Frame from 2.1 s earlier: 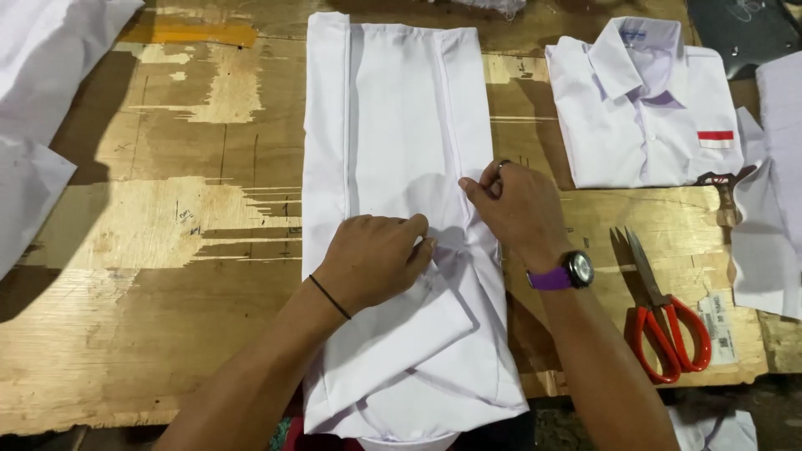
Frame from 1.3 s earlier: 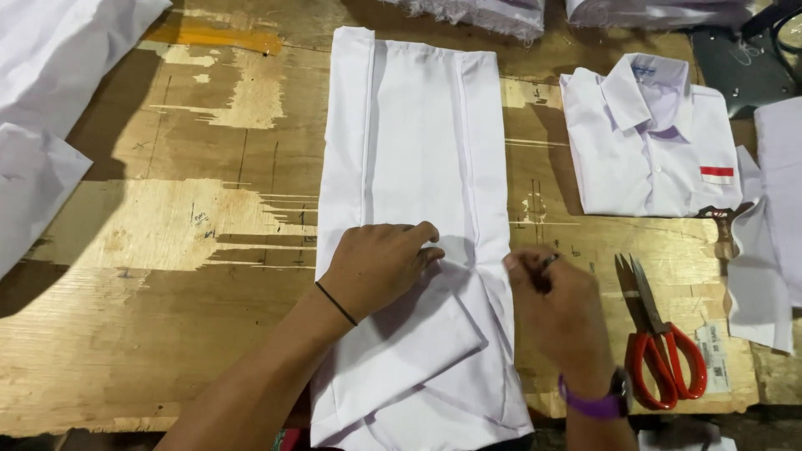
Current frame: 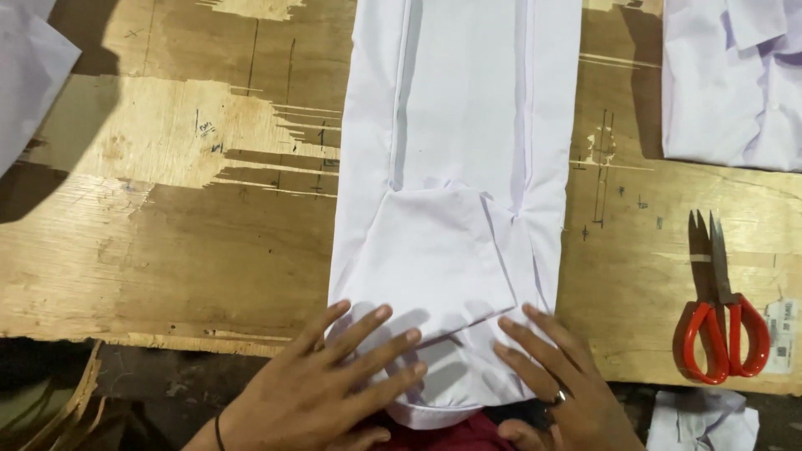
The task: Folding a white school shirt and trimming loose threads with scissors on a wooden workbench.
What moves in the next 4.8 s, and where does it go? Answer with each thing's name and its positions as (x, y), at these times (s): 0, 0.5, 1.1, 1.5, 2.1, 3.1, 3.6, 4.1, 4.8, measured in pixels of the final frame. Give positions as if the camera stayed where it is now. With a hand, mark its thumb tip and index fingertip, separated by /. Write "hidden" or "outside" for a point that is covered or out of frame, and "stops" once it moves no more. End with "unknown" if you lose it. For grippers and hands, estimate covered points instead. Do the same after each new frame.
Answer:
white school shirt: (457, 163) (458, 158) (460, 166) (461, 166) (462, 189) (463, 206) (465, 208) (462, 194) (461, 209)
left hand: (396, 437)/(423, 368) (403, 415)/(394, 365) (376, 381)/(383, 399) (408, 390)/(387, 344) (454, 414)/(466, 399) (423, 440)/(438, 419) (411, 435)/(431, 422) (320, 420)/(323, 347) (300, 348)/(285, 308)
right hand: (497, 432)/(499, 346) (479, 400)/(462, 371) (492, 393)/(476, 379) (509, 378)/(494, 356) (488, 423)/(490, 402) (480, 433)/(479, 411) (492, 415)/(478, 409) (557, 438)/(524, 378) (614, 388)/(614, 358)

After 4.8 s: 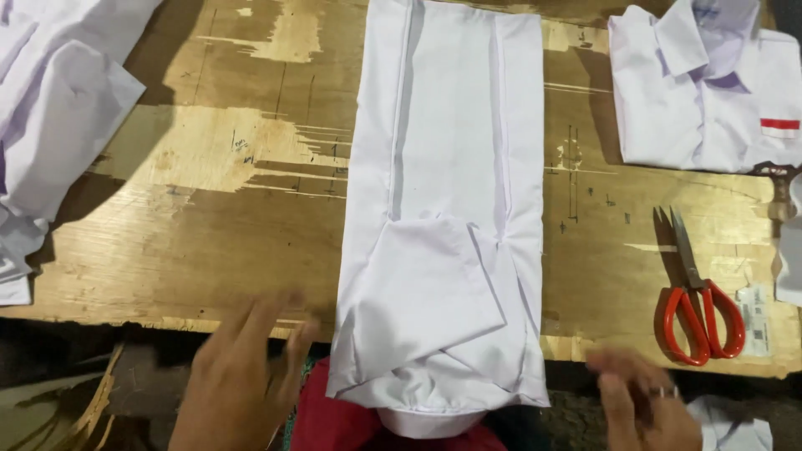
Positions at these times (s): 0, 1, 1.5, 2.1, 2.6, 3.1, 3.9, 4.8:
white school shirt: (447, 200) (455, 132) (458, 134) (454, 142) (450, 148) (444, 163) (410, 153) (412, 166)
left hand: (313, 317)/(301, 286) outside (399, 334)/(408, 276) (387, 345)/(419, 310) (360, 369)/(363, 343) (402, 360)/(402, 359) (225, 260)/(236, 264) (207, 86)/(206, 110)
right hand: (597, 369)/(596, 344) (540, 40)/(546, 22) (483, 331)/(466, 295) (445, 365)/(438, 320) (433, 367)/(426, 327) (534, 83)/(528, 65) (598, 51)/(602, 48) (613, 218)/(627, 209)

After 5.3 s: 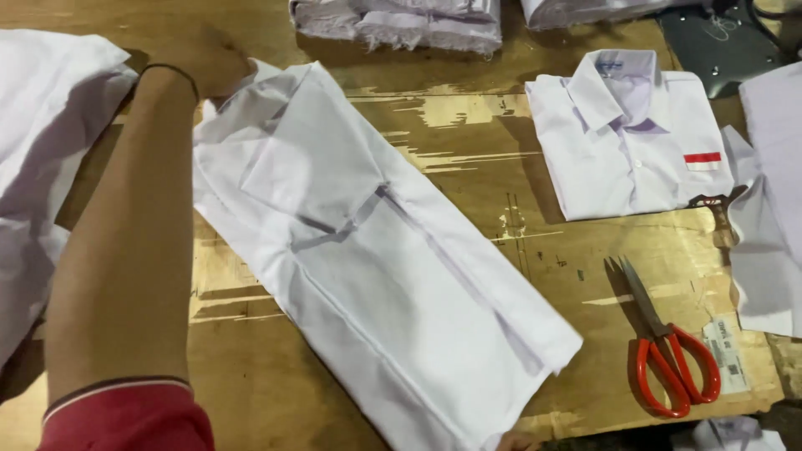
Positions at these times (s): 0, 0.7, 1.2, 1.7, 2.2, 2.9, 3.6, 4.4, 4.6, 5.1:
white school shirt: (376, 257) (383, 251) (394, 259) (393, 250) (388, 248) (388, 241) (389, 239) (391, 244) (393, 245) (388, 238)
left hand: (244, 60)/(238, 72) (255, 94)/(254, 87) (321, 82)/(314, 84) (304, 85)/(306, 88) (315, 82)/(306, 90) (324, 70)/(323, 76) (320, 65)/(326, 72) (333, 80)/(314, 89) (327, 80)/(310, 86) (313, 52)/(309, 59)

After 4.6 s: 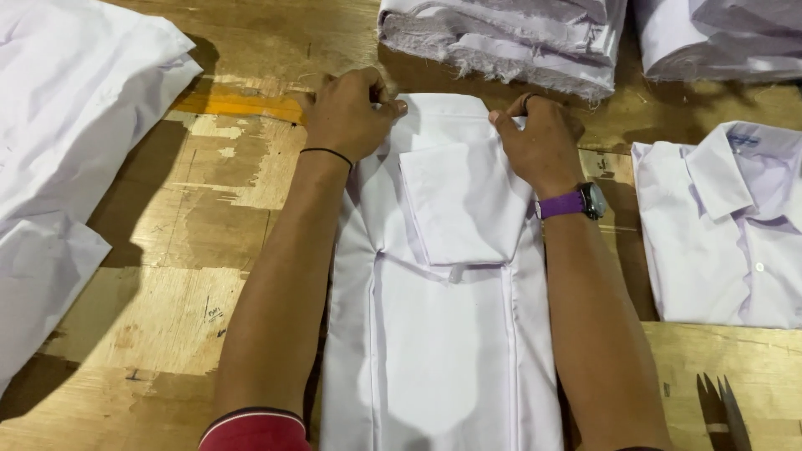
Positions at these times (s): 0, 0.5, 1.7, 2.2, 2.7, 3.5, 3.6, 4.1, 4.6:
left hand: (402, 105)/(383, 109) (397, 75)/(389, 81) (430, 148)/(426, 149) (416, 142)/(413, 149) (315, 85)/(321, 88) (382, 102)/(369, 78) (381, 111)/(374, 98) (372, 102)/(376, 104) (363, 100)/(371, 101)
right hand: (494, 112)/(505, 126) (508, 85)/(507, 89) (542, 121)/(537, 103) (541, 124)/(538, 112) (538, 110)/(542, 110) (542, 112)/(540, 104) (539, 108)/(533, 109) (519, 108)/(517, 111) (528, 103)/(526, 116)

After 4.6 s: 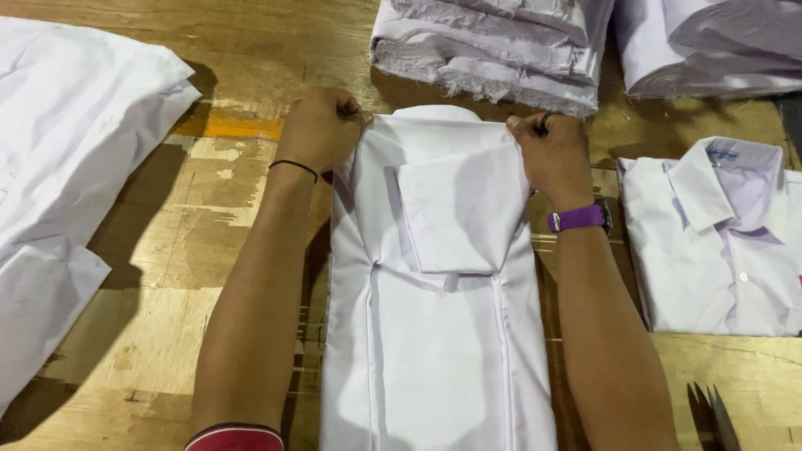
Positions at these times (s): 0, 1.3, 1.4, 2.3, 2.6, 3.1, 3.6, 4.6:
white school shirt: (435, 309) (437, 303) (436, 303) (438, 336) (432, 321) (431, 362) (436, 360) (436, 338)
left hand: (358, 122)/(366, 122) (490, 187)/(452, 109) (491, 187)/(450, 107) outside/(407, 406) outside outside outside outside
right hand: (517, 122)/(515, 134) (483, 141)/(486, 136) (488, 137)/(492, 134) (587, 366)/(586, 363) outside outside outside outside

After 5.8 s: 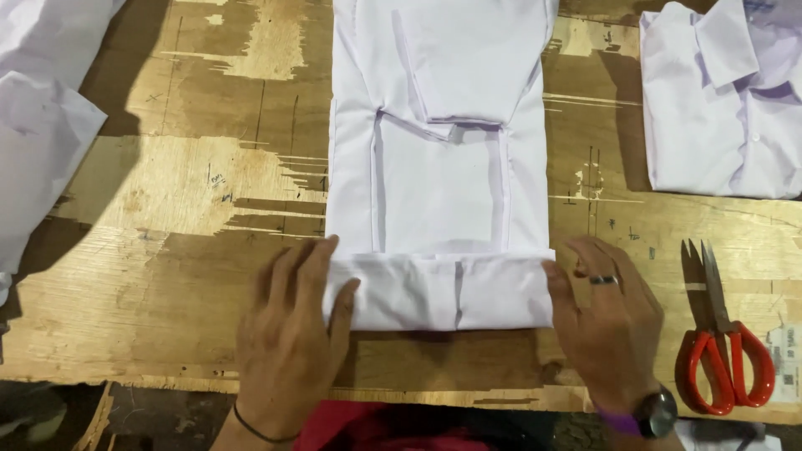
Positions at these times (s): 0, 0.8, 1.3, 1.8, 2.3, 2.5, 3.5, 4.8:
red-handled scissors: (721, 326) (721, 326) (721, 326) (721, 326) (721, 326) (721, 326) (718, 345) (479, 405)
left hand: (360, 289)/(337, 245) (439, 371)/(428, 300) (350, 308)/(288, 247) (345, 304)/(301, 247) (339, 323)/(309, 263) (277, 301)/(240, 255) (458, 242)/(470, 218) (430, 267)/(441, 269)
right hand: (542, 271)/(560, 247) (451, 340)/(460, 277) (450, 341)/(462, 279) (448, 342)/(462, 281) (449, 341)/(463, 279) (448, 341)/(463, 279) (701, 364)/(728, 363) (508, 410)/(472, 397)

